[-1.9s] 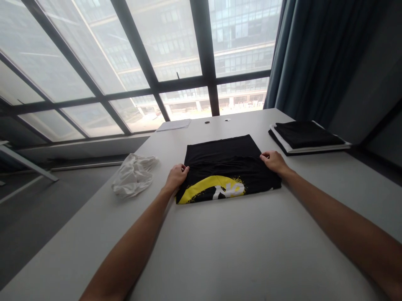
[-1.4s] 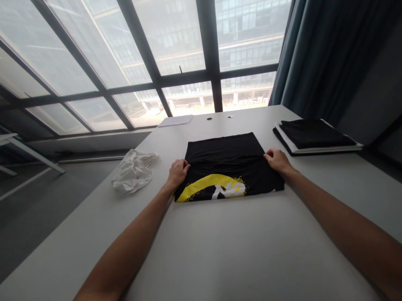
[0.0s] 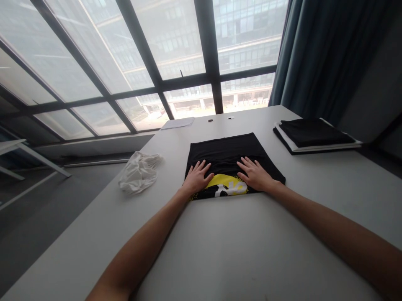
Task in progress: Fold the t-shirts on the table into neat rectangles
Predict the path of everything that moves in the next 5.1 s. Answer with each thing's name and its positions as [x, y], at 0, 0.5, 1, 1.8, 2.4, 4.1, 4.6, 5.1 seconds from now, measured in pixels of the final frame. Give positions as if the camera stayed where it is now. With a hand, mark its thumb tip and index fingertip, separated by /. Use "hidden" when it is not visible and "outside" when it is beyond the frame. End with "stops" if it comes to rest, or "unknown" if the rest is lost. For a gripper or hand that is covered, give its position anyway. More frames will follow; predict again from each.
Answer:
black t-shirt with yellow and white print: [228, 166] [229, 165] [229, 166] [229, 168] [228, 169] [230, 178] [232, 200] [229, 176]
left hand: [214, 174]/[211, 163] [233, 189]/[234, 174] [215, 180]/[214, 169] [188, 201]/[193, 196] [185, 200]/[185, 202] [178, 214]/[184, 213] [158, 250]/[166, 246] [173, 167]/[173, 164]
right hand: [240, 171]/[238, 161] [239, 172]/[235, 163] [246, 167]/[243, 160] [273, 190]/[265, 179] [278, 187]/[276, 188] [292, 202]/[287, 206] unknown

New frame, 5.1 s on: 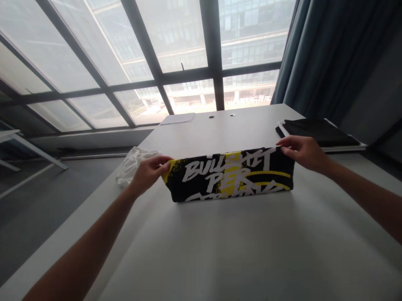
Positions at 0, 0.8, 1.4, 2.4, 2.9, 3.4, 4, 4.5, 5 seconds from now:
left hand: [172, 165]/[172, 161] [190, 156]/[190, 156] [203, 167]/[202, 159] unknown
right hand: [279, 148]/[276, 146] [259, 147]/[258, 146] [241, 160]/[243, 152] [245, 158]/[241, 152] [236, 167]/[234, 158] unknown

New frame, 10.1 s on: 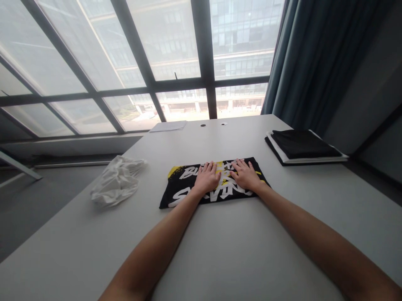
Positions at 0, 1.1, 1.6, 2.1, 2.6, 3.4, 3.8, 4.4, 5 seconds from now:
black t-shirt with yellow and white print: [215, 181] [215, 181] [215, 181] [216, 181] [216, 181] [215, 181] [215, 180] [215, 180] [206, 181]
right hand: [231, 170]/[231, 161] [234, 169]/[233, 162] [234, 169]/[233, 162] [234, 169]/[233, 162] [235, 169]/[234, 162] [255, 169]/[259, 170] [254, 170]/[259, 170] [245, 170]/[244, 164] [242, 160]/[238, 161]

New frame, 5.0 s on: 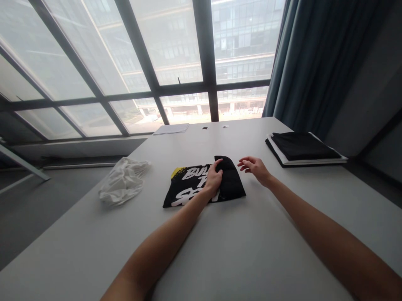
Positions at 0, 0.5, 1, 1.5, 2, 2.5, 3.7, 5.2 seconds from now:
black t-shirt with yellow and white print: [208, 181] [203, 179] [191, 176] [190, 185] [192, 185] [194, 186] [198, 184] [195, 186]
left hand: [222, 171]/[221, 158] [212, 161]/[207, 151] [185, 162]/[182, 148] [181, 181]/[180, 166] [180, 180]/[181, 164] [196, 179]/[197, 170] [196, 181]/[192, 171] [188, 178]/[185, 169]
right hand: [242, 161]/[239, 162] [225, 174]/[228, 159] [215, 196]/[213, 173] [218, 198]/[203, 186] [219, 201]/[200, 196] [213, 204]/[200, 196] [203, 174]/[211, 164] [197, 181]/[200, 172]

